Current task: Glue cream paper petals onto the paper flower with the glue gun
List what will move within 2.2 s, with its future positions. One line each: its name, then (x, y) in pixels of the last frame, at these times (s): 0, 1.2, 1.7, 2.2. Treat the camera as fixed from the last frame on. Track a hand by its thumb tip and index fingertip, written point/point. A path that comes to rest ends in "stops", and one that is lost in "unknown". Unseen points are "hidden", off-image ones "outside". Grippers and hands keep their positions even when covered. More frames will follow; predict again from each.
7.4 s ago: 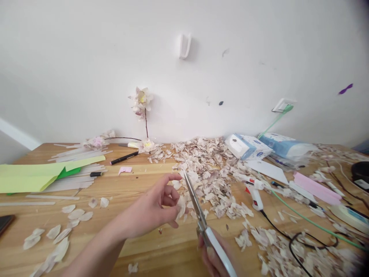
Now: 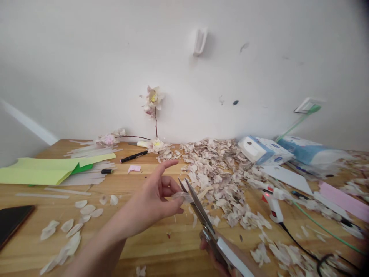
cream paper petal: (183, 197) (178, 201) (178, 202) (182, 189)
left hand: (186, 198)/(179, 164) (183, 202)/(180, 166) (181, 206)/(181, 168) (181, 190)/(172, 164)

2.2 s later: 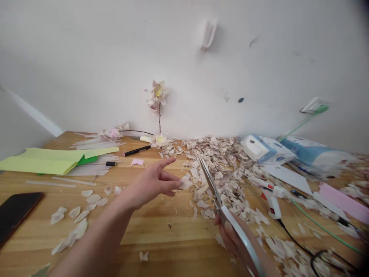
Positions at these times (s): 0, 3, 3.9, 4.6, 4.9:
scissors with white-grey handles: (220, 205) (226, 191) (257, 209) (231, 198) (229, 199)
cream paper petal: hidden hidden (233, 223) (207, 210) (208, 210)
left hand: (185, 183)/(176, 159) outside (210, 222)/(207, 208) (206, 211)/(203, 209) (210, 213)/(203, 208)
right hand: (215, 218)/(212, 226) (232, 208)/(233, 205) (239, 221)/(242, 219) (209, 210)/(219, 207) (208, 216)/(218, 208)

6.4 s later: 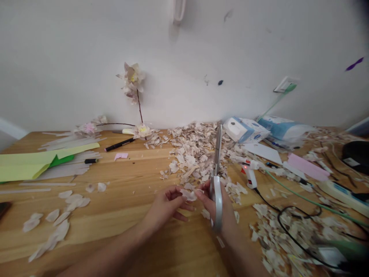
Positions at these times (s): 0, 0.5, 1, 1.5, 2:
scissors with white-grey handles: (216, 178) (211, 178) (205, 177) stops

